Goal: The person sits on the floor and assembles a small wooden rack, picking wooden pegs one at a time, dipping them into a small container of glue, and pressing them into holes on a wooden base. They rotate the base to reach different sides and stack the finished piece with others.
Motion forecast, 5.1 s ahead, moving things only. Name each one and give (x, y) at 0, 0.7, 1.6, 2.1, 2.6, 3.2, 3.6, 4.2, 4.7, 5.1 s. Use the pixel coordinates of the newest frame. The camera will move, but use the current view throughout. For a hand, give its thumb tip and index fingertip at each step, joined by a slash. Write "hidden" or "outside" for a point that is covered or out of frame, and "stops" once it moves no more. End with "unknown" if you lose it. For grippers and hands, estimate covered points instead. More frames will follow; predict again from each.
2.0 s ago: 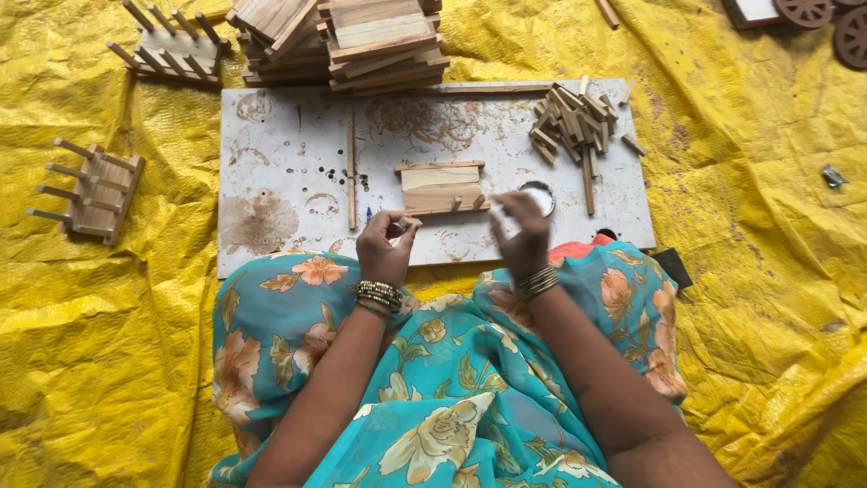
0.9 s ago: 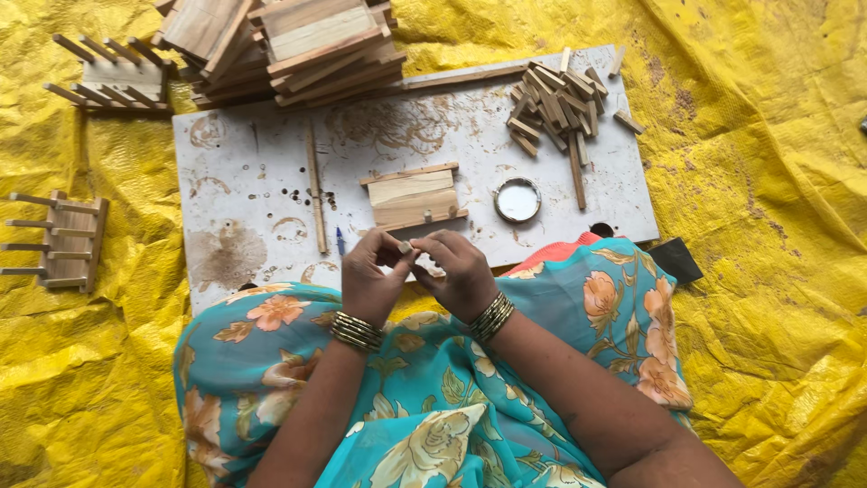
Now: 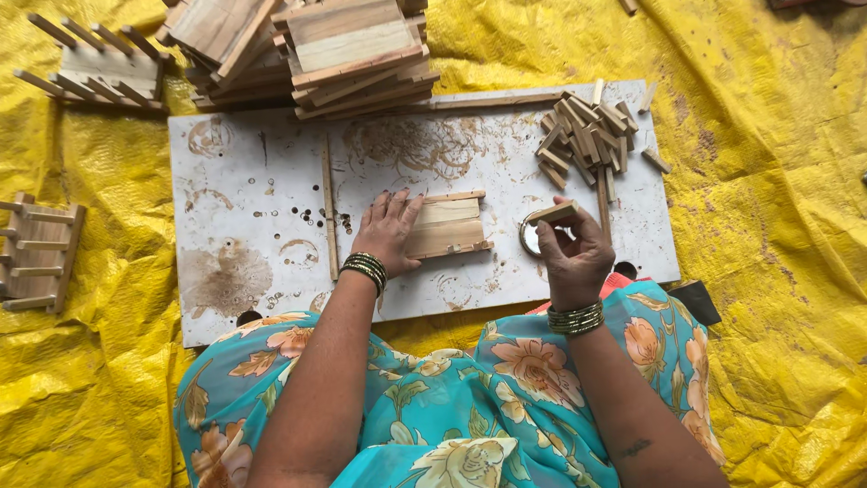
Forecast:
wooden rack base with side rails: (442, 226) (448, 211) (457, 205) stops
short square wooden peg: (550, 213) (533, 216) (483, 231) (469, 231) (464, 251) (470, 231) (466, 229) (461, 233) stops
left hand: (414, 268)/(419, 197) (437, 260)/(419, 187) (444, 258)/(416, 191) (435, 241)/(415, 192) (436, 250)/(413, 195) stops
right hand: (541, 225)/(559, 200) (522, 226)/(528, 212) (485, 236)/(493, 228) (476, 237)/(486, 227) (467, 258)/(476, 245) (473, 237)/(481, 226) (472, 235)/(480, 224) (467, 237)/(473, 226) stops

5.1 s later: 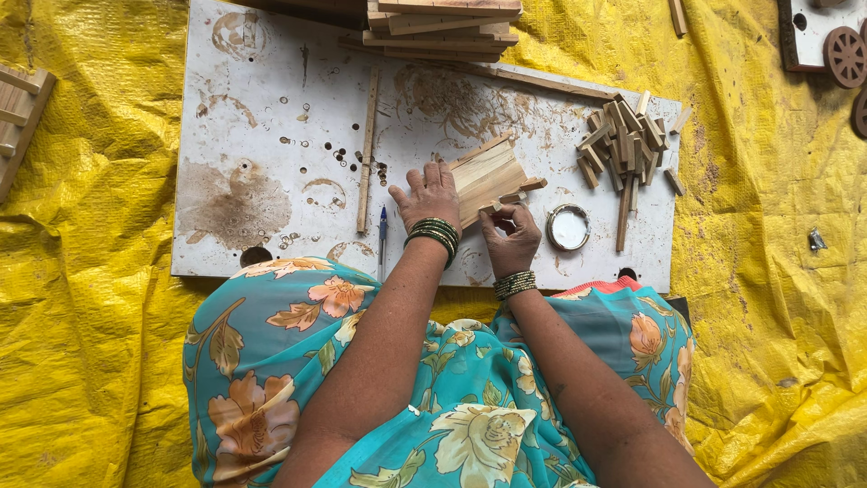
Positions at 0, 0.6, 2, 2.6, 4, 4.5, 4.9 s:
wooden rack base with side rails: (482, 179) (481, 178) (467, 200) (461, 197) (475, 201) stops
short square wooden peg: (488, 209) (487, 209) (469, 227) stops
left hand: (448, 220)/(438, 161) (452, 225)/(435, 160) (418, 245)/(433, 166) (416, 228)/(422, 184) (412, 238)/(415, 212) (404, 246)/(406, 230) (409, 247)/(409, 231)
right hand: (481, 213)/(491, 210) (480, 214)/(491, 201) (549, 225)/(542, 212) (518, 215)/(512, 196) (555, 205)/(558, 182) (552, 213)/(562, 190) (546, 211)/(552, 189)

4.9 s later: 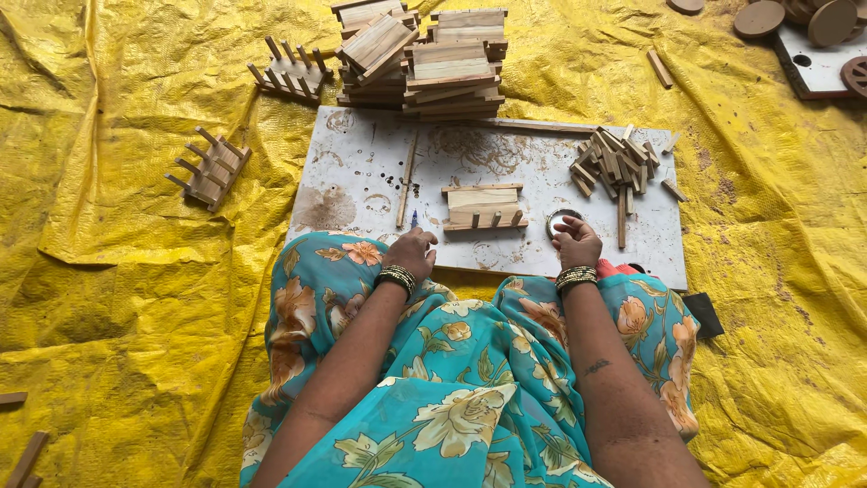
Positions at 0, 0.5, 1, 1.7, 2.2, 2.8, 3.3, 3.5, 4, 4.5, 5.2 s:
left hand: (438, 248)/(439, 237) (463, 235)/(458, 208) (473, 237)/(476, 214) (472, 230)/(474, 219) (474, 231)/(474, 223) (473, 234)/(475, 222) (434, 211)/(441, 191) (408, 202)/(416, 191) (413, 223)/(419, 216) (414, 221)/(421, 213) (421, 226)/(429, 221)
right hand: (556, 224)/(559, 206) (530, 224)/(532, 209) (529, 227)/(526, 215) (528, 231)/(525, 218) (527, 233)/(526, 220) (527, 233)/(527, 220) (542, 224)/(541, 211) (555, 229)/(554, 213) (607, 205)/(609, 189) (648, 200)/(652, 191) (621, 187)/(627, 183)

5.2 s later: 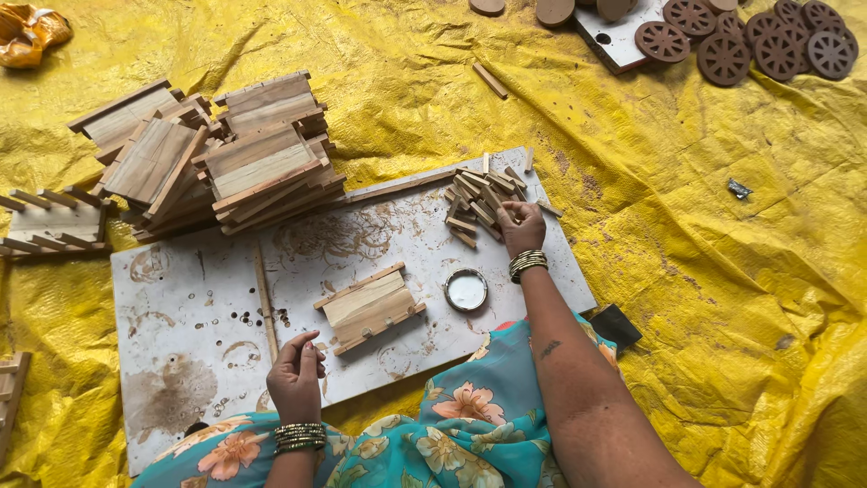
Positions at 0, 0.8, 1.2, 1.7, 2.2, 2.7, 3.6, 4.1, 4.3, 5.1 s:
short square wooden peg: (505, 217) (385, 371) (397, 365) (397, 366) (428, 336) (415, 358) (404, 372) stops
left hand: (309, 345)/(317, 333) (371, 364)/(375, 350) (400, 383)/(395, 371) (402, 386)/(394, 361) (370, 351)/(360, 337) (359, 339)/(342, 317) (365, 323)/(360, 311) stops
right hand: (499, 209)/(503, 203) (400, 373)/(395, 357) (398, 373)/(395, 358) (407, 359)/(402, 344) (441, 326)/(435, 314) (425, 346)/(418, 338) (418, 360)/(409, 350) stops

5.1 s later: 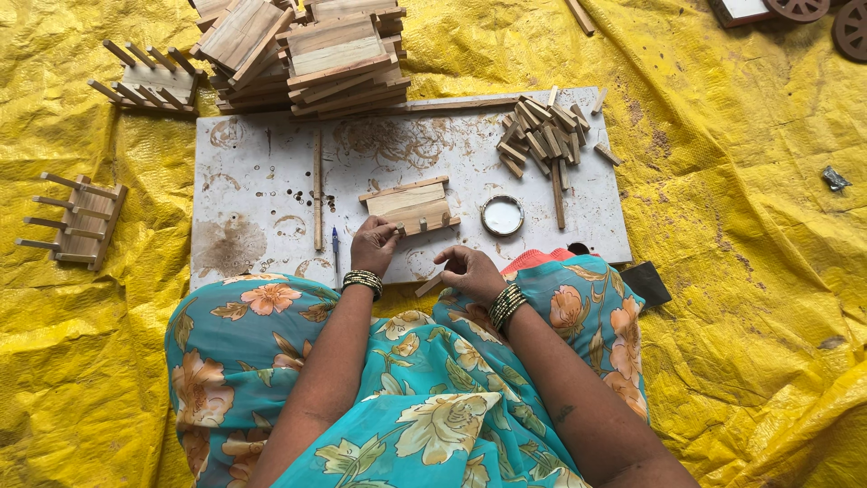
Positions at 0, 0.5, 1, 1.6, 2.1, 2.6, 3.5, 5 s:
short square wooden peg: (429, 283) (430, 283) (432, 279) (433, 265) (437, 266) (437, 269) (382, 253) (396, 259)
left hand: (404, 233)/(401, 223) (403, 234)/(400, 222) (395, 237)/(390, 208) (434, 295)/(427, 278) (433, 288)/(421, 272) (429, 280)/(422, 275) (381, 263)/(386, 259) (397, 266)/(400, 266)
right hand: (444, 276)/(437, 264) (443, 276)/(438, 264) (446, 274)/(439, 263) (443, 258)/(440, 242) (449, 259)/(447, 239) (447, 260)/(445, 242) (513, 236)/(504, 200) (527, 228)/(515, 196)

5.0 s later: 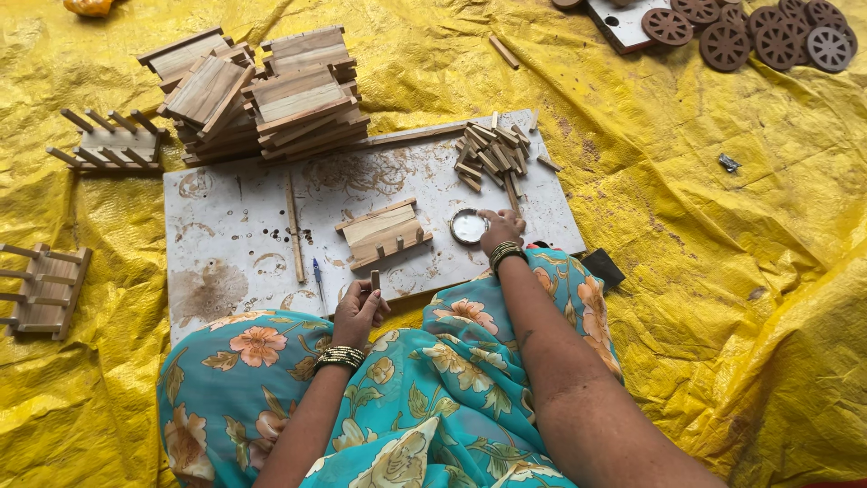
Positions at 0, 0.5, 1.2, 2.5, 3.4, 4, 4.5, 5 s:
short square wooden peg: (375, 283) (378, 283) (379, 281) (387, 283) (392, 282) stops
left hand: (377, 290)/(380, 290) (381, 291)/(382, 291) (380, 291)/(383, 288) (391, 287)/(392, 278) (394, 291)/(395, 279) stops
right hand: (491, 239)/(476, 211) (493, 239)/(478, 209) (487, 233)/(473, 209) (436, 292)/(390, 272) (439, 284)/(392, 267) (445, 282)/(398, 258) (444, 287)/(397, 261) (437, 278)/(395, 269)

